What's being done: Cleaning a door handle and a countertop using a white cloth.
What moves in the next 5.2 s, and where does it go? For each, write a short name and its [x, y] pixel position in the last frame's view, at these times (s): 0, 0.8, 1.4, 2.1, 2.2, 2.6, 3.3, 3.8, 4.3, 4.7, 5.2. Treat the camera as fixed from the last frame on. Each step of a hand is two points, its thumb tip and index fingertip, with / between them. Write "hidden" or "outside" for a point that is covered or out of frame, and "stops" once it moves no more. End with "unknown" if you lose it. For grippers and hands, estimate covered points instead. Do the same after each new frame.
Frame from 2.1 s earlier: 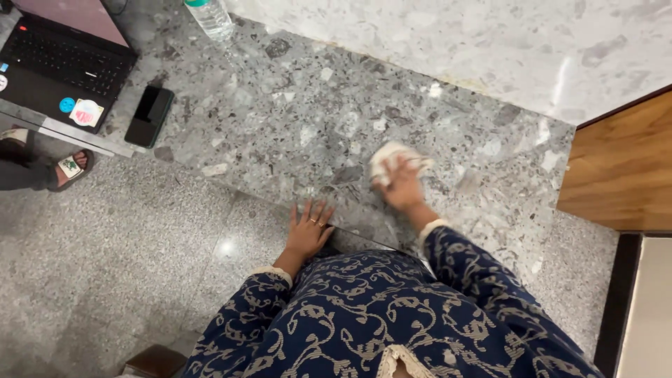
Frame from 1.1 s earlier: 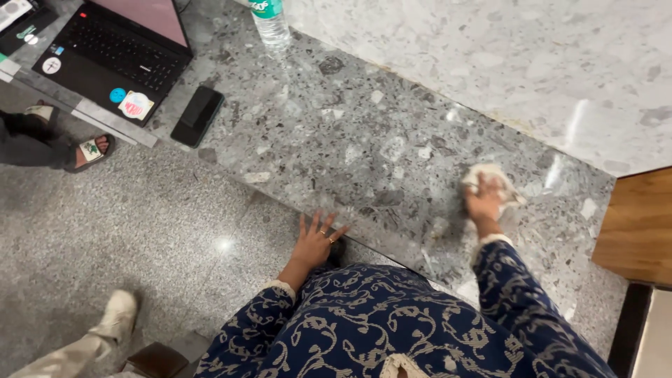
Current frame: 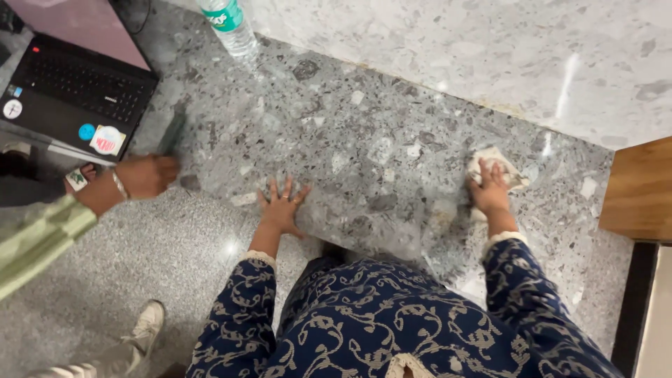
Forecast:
white cloth: [496, 170] [407, 118] [358, 91] [322, 90] [357, 86] [452, 130] [486, 244] [542, 264] [570, 221] [533, 239] [537, 207]
left hand: [303, 240]/[309, 185] [297, 208]/[290, 155] [293, 200]/[286, 146] [291, 203]/[284, 149] [290, 202]/[282, 149] [287, 198]/[276, 143] [282, 182]/[266, 134] [309, 182]/[278, 159] [334, 203]/[304, 182] [337, 205]/[313, 186] [346, 227]/[350, 203]
right hand: [465, 181]/[476, 159] [385, 139]/[389, 114] [337, 109]/[341, 84] [307, 109]/[305, 87] [339, 106]/[339, 84] [431, 138]/[442, 120] [463, 256]/[474, 235] [515, 270]/[532, 249] [539, 226]/[556, 208] [504, 251]/[519, 227] [509, 205]/[527, 192]

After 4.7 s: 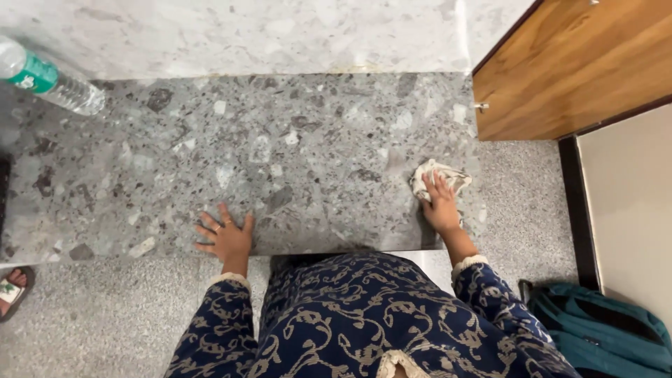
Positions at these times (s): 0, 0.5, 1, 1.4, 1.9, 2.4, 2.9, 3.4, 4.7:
white cloth: [438, 180] [438, 150] [257, 177] [144, 235] [201, 146] [189, 140] [96, 180] [223, 112] [416, 225]
left hand: [250, 216]/[221, 206] [264, 233]/[259, 209] [134, 238]/[114, 217] [113, 229]/[78, 208] [104, 219]/[81, 201] [99, 218]/[78, 198] [90, 219]/[72, 201] [89, 217]/[71, 200] [118, 190]/[97, 190]
right hand: [420, 200]/[422, 174] [415, 158]/[426, 140] [252, 204]/[242, 187] [159, 249]/[130, 244] [196, 170]/[184, 146] [180, 162]/[177, 144] [104, 203]/[86, 190] [216, 135]/[207, 108] [394, 236]/[405, 213]

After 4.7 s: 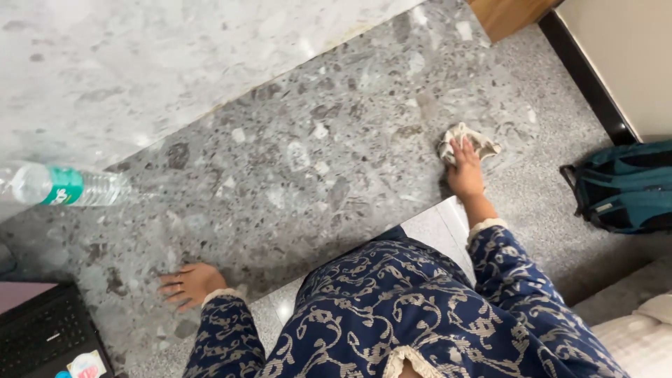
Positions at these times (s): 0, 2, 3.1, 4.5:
white cloth: [466, 144] [281, 146] [388, 88] [328, 205]
left hand: [178, 270]/[159, 281] [242, 220]/[224, 228] [241, 210]/[222, 218] [291, 188]/[276, 169]
right hand: [450, 167]/[450, 139] [298, 167]/[281, 156] [378, 118]/[375, 88] [334, 226]/[318, 215]

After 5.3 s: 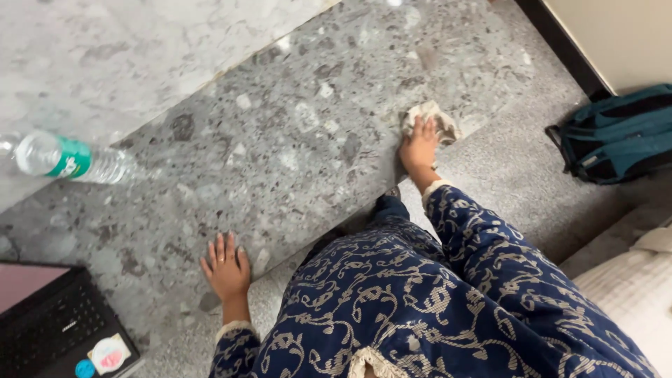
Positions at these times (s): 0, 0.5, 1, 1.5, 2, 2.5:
white cloth: [429, 122] [279, 218] [287, 193] [365, 119] [461, 75] [384, 71]
left hand: [242, 252]/[232, 234] [239, 255]/[217, 243] [241, 258]/[218, 249] [236, 254]/[218, 246] [272, 216]/[245, 219] [327, 213]/[305, 204]
right hand: [403, 137]/[416, 115] [297, 244]/[271, 233] [304, 214]/[278, 205] [366, 146]/[351, 123] [443, 97]/[446, 74] [379, 101]/[372, 79]

